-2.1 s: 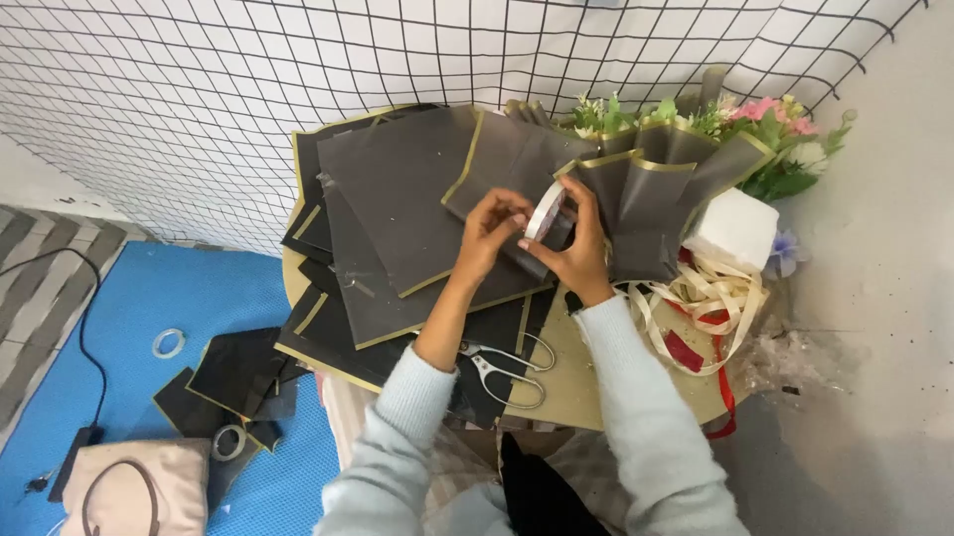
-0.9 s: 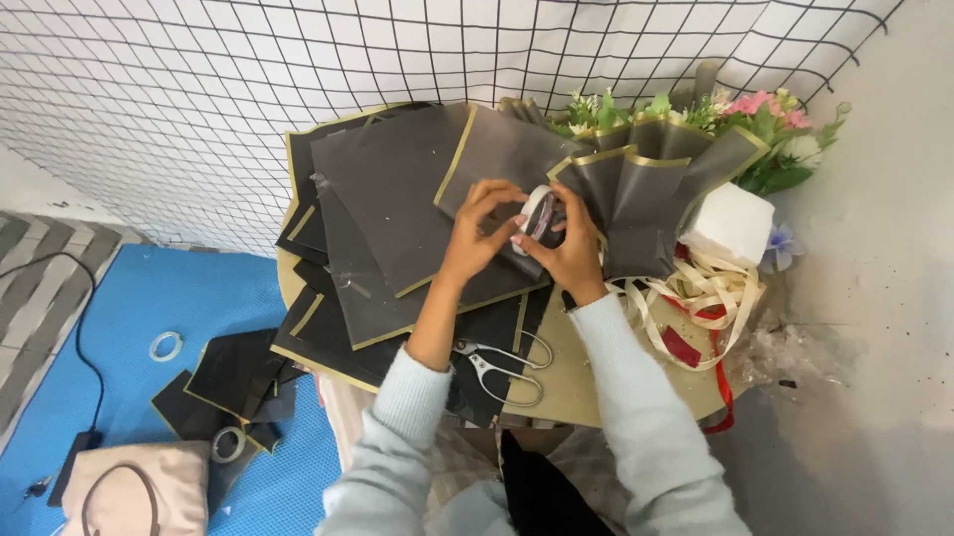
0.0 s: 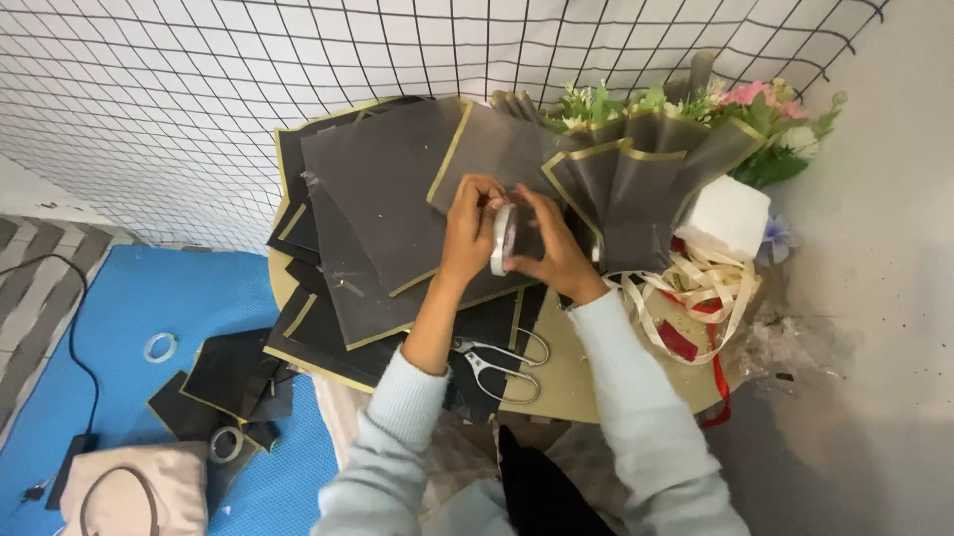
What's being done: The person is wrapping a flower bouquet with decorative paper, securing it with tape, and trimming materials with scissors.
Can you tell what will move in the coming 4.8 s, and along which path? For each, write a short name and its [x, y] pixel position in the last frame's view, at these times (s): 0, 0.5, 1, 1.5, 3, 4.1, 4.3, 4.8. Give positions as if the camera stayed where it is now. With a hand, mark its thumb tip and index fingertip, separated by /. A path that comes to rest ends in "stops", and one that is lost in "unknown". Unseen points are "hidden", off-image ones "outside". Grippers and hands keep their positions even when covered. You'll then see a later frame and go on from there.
roll of clear tape: [505, 240] [502, 262] [552, 304] [556, 313] [569, 346] [567, 323] [581, 334] [569, 326]
silver metal scissors: [492, 360] [492, 360] [492, 360] [489, 363] [657, 335] [664, 338] [655, 337] [655, 332]
left hand: [497, 195]/[501, 200] [501, 194]/[498, 197] [566, 236]/[562, 236] [597, 263]/[586, 260] [605, 290]/[602, 281] [575, 275]/[567, 230] [585, 282]/[581, 237] [574, 309]/[582, 237]
right hand: [495, 264]/[518, 186] [499, 251]/[509, 236] [549, 280]/[548, 261] [507, 371]/[511, 346] [663, 369]/[700, 355] [655, 387]/[680, 344] [650, 372]/[667, 343] [646, 368]/[675, 353]

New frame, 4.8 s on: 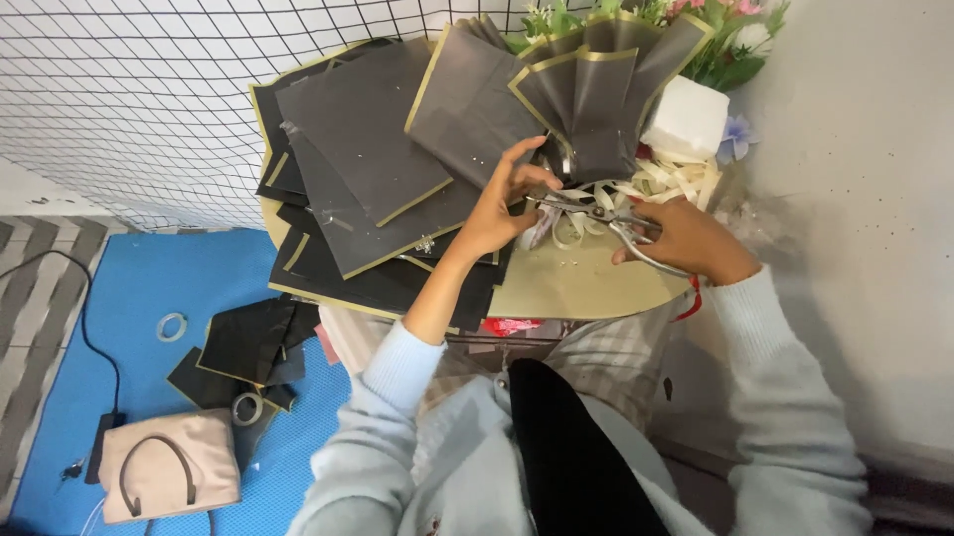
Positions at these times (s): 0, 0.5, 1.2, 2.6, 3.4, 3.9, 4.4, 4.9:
roll of clear tape: [538, 226] [539, 226] [533, 244] [537, 232] [534, 237] [524, 240] [521, 241] [492, 230]
silver metal scissors: [614, 220] [612, 219] [616, 224] [610, 223] [599, 209] [611, 206] [588, 225] [529, 210]
left hand: [542, 212]/[540, 138] [542, 210]/[543, 138] [539, 206]/[526, 131] [541, 157]/[480, 77] [525, 168]/[499, 96] [527, 202]/[490, 100] [531, 196]/[493, 96] [488, 137]/[448, 64]
right hand: [612, 259]/[639, 246] [609, 254]/[637, 238] [616, 263]/[640, 244] [599, 259]/[632, 235] [620, 238]/[628, 221] [609, 251]/[627, 222] [603, 257]/[615, 238] [532, 228]/[541, 222]

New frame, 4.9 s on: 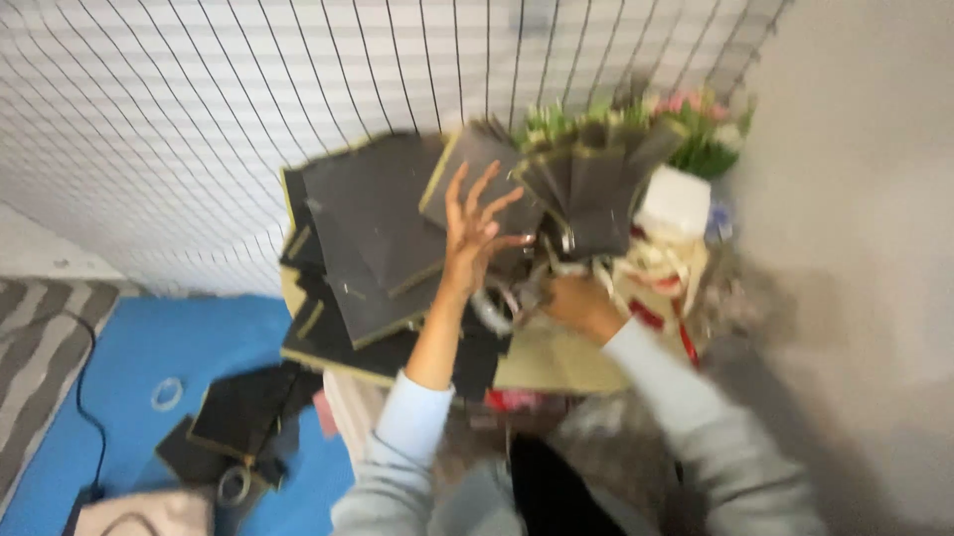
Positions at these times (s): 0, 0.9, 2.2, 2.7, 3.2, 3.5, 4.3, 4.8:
silver metal scissors: [532, 287] [478, 271] stops
left hand: [496, 224]/[463, 163] [479, 188]/[475, 141] [432, 179]/[460, 142] [524, 200]/[460, 132] [520, 198]/[456, 135] [548, 237]/[511, 141] [552, 242]/[552, 168] [550, 251]/[515, 154]
right hand: [535, 304]/[544, 298] [533, 197]/[520, 211] [487, 244]/[496, 267] [562, 196]/[523, 211] [571, 192]/[523, 206] [534, 218]/[529, 205] [525, 229]/[522, 205] [529, 211]/[521, 215]

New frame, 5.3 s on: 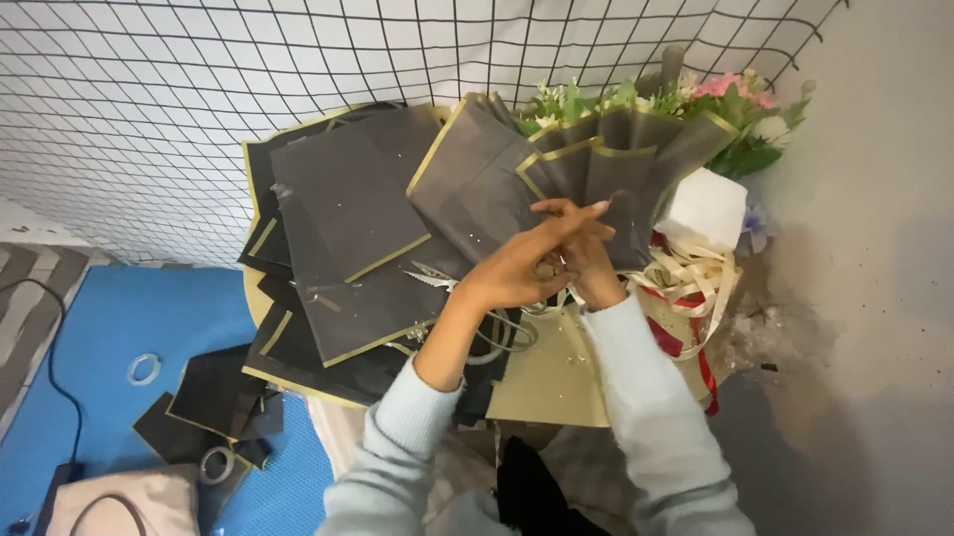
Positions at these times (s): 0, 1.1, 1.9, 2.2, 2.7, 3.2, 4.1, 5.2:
gray gold-edged wrapping sheet: [471, 177] [471, 177] [471, 177] [471, 177] [471, 177] [471, 177] [471, 177] [429, 166]
left hand: [575, 281]/[607, 209] [588, 283]/[606, 225] [584, 293]/[607, 243] [587, 283]/[592, 274] [590, 276]/[600, 238] [609, 307]/[594, 277] [627, 303]/[603, 296] [427, 205]/[380, 191]
right hand: [555, 220]/[540, 204] [548, 235]/[541, 207] [551, 272]/[532, 207] [550, 246]/[525, 208] [555, 226]/[553, 205] [659, 193]/[644, 178] [693, 216]/[674, 206] [540, 200]/[538, 184]

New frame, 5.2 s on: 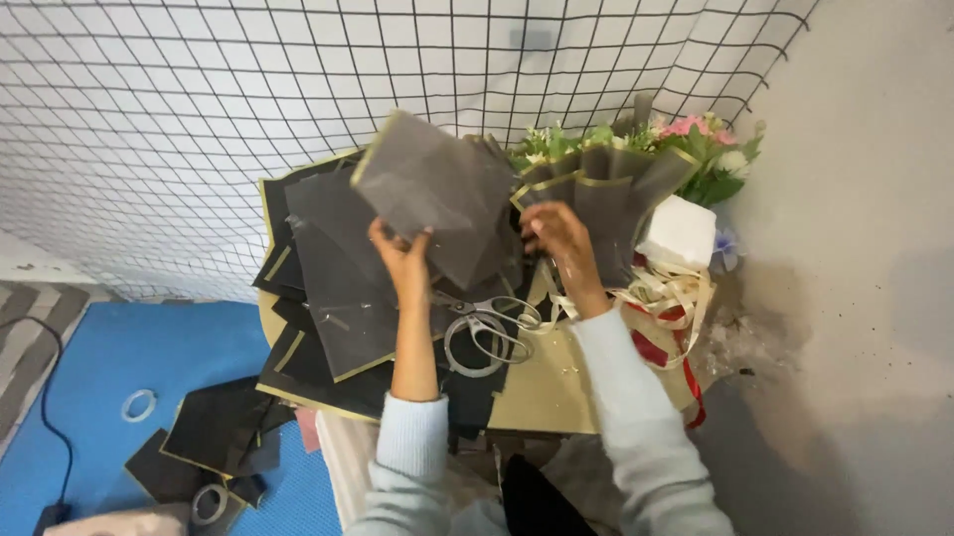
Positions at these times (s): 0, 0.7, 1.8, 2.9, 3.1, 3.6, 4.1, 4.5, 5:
gray gold-edged wrapping sheet: [434, 194] [489, 195] [366, 198] [494, 209] [496, 208] [496, 207] [494, 210] [486, 226] [497, 228]
left hand: [431, 229]/[388, 217] [459, 234]/[443, 214] [370, 234]/[362, 227] [456, 231]/[443, 217] [461, 231]/[451, 218] [457, 230]/[449, 219] [455, 233]/[418, 207] [531, 261]/[525, 250] [533, 259]/[531, 253]
right hand: [533, 219]/[530, 207] [568, 218]/[555, 206] [501, 262]/[498, 256] [558, 237]/[559, 225] [548, 243]/[557, 232] [566, 232]/[563, 232] [546, 240]/[549, 235] [535, 249]/[536, 248] [535, 252]/[538, 254]

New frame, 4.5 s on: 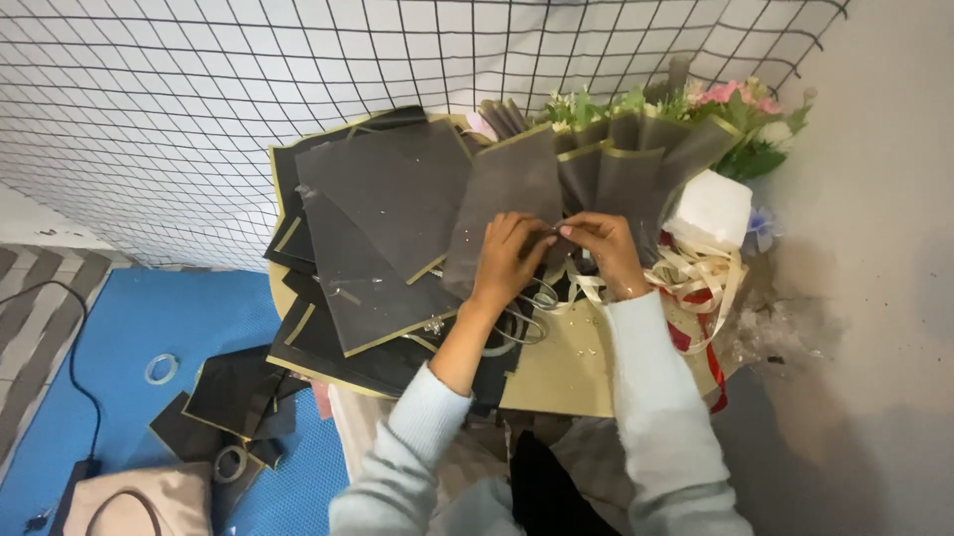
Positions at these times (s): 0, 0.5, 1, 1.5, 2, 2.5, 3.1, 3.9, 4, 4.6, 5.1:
left hand: [554, 239]/[548, 228] [556, 238]/[555, 232] [549, 238]/[548, 237] [557, 244]/[548, 233] [554, 236]/[554, 235] [552, 227]/[554, 230] [540, 231]/[540, 233] [460, 206]/[455, 206] stops
right hand: [558, 227]/[559, 226] [558, 230]/[561, 233] [557, 239]/[559, 240] [557, 236]/[557, 238] [559, 234]/[554, 239] [561, 233]/[556, 237] [553, 237]/[551, 243] [575, 227]/[577, 228] [582, 220]/[582, 221] [591, 217]/[589, 219] [606, 211]/[609, 226]

